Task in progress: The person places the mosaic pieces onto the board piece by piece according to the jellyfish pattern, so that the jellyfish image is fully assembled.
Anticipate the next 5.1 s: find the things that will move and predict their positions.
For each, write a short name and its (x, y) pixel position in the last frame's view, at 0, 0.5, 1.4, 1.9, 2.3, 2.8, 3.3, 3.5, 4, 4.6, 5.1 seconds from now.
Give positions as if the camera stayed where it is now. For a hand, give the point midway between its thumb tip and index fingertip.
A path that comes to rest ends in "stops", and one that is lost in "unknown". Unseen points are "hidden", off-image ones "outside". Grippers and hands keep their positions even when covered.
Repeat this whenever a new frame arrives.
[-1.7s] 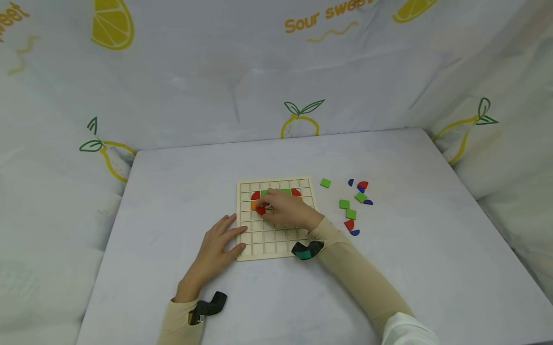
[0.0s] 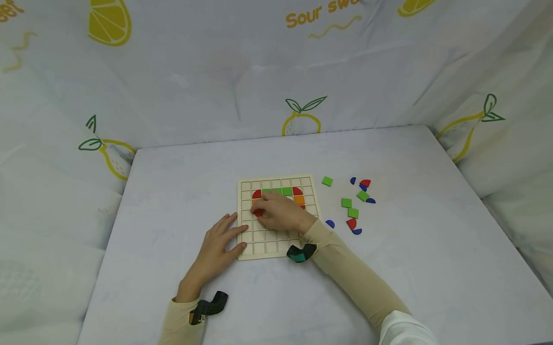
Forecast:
green square tile: (327, 181) (327, 181) (327, 181) (327, 181) (327, 181) (327, 181) (327, 181) (327, 181) (327, 181) (323, 183) (298, 197)
right hand: (261, 218) (274, 200) (325, 173) (356, 169) (367, 175) (369, 182) (366, 184) (366, 184) (352, 180) (328, 185) (301, 199)

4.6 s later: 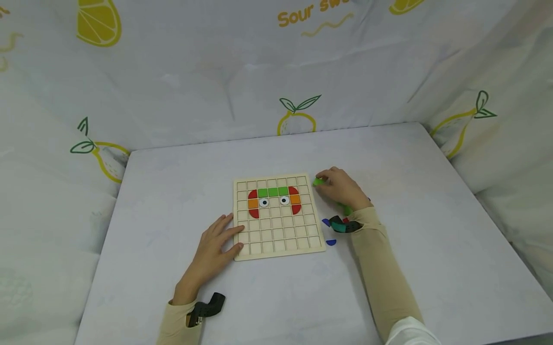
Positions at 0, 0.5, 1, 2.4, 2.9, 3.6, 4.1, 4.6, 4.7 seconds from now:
green square tile: (318, 182) (293, 196) (285, 208) stops
green square tile: (357, 195) (357, 195) (357, 195) (357, 195) (357, 195) (357, 195) (356, 196) (337, 186) (329, 186)
right hand: (323, 184) (297, 198) (288, 211) (289, 210) (319, 181) (363, 191) (360, 199) (340, 188) (332, 187)

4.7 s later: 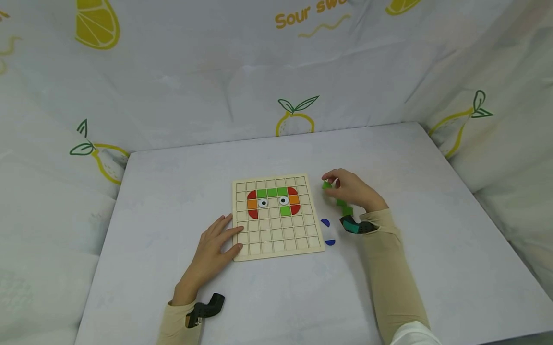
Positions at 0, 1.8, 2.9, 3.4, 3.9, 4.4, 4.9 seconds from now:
green square tile: (327, 186) (275, 209) stops
right hand: (331, 187) (276, 211) (276, 214) (280, 205) (312, 187) (343, 187) (345, 198)

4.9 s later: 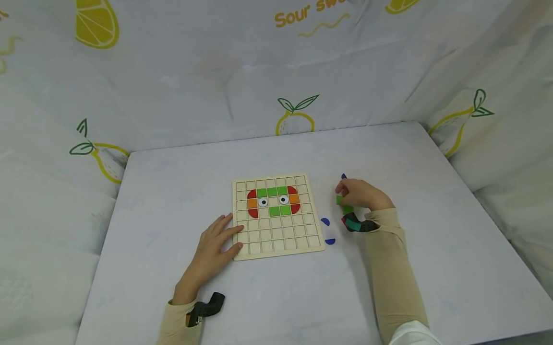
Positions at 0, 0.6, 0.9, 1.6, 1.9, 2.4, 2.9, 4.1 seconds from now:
green square tile: (340, 199) (331, 191) (324, 190) (299, 186) (282, 195) (265, 210) stops
right hand: (345, 198) (338, 191) (332, 189) (307, 187) (290, 195) (272, 210) (269, 216) (265, 196)

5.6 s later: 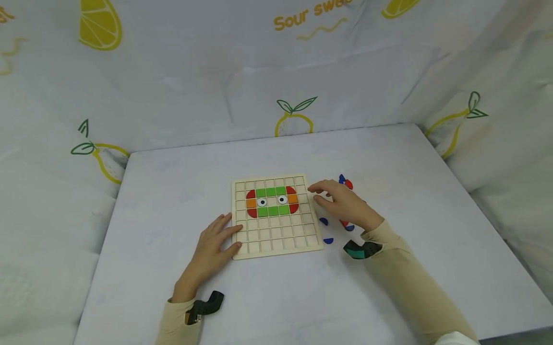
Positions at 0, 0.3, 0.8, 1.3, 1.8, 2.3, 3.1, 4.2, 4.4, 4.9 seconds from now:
right hand: (317, 195) (333, 195) (347, 202) (350, 215) (349, 218) (347, 218) (341, 221) (350, 215) (350, 213) (342, 204)

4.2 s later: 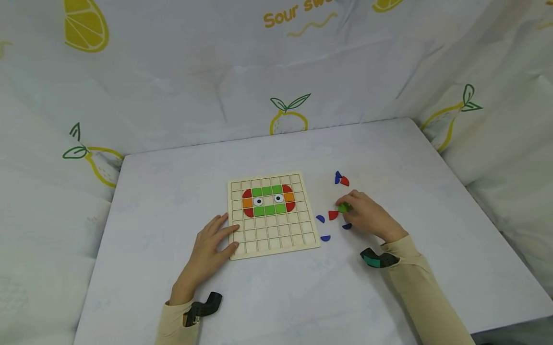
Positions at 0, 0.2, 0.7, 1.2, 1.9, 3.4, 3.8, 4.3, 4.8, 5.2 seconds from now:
green square tile: (343, 208) (343, 207) (335, 199) (323, 196) (303, 199) (272, 217) stops
right hand: (347, 212) (347, 210) (339, 201) (326, 197) (308, 201) (276, 218) stops

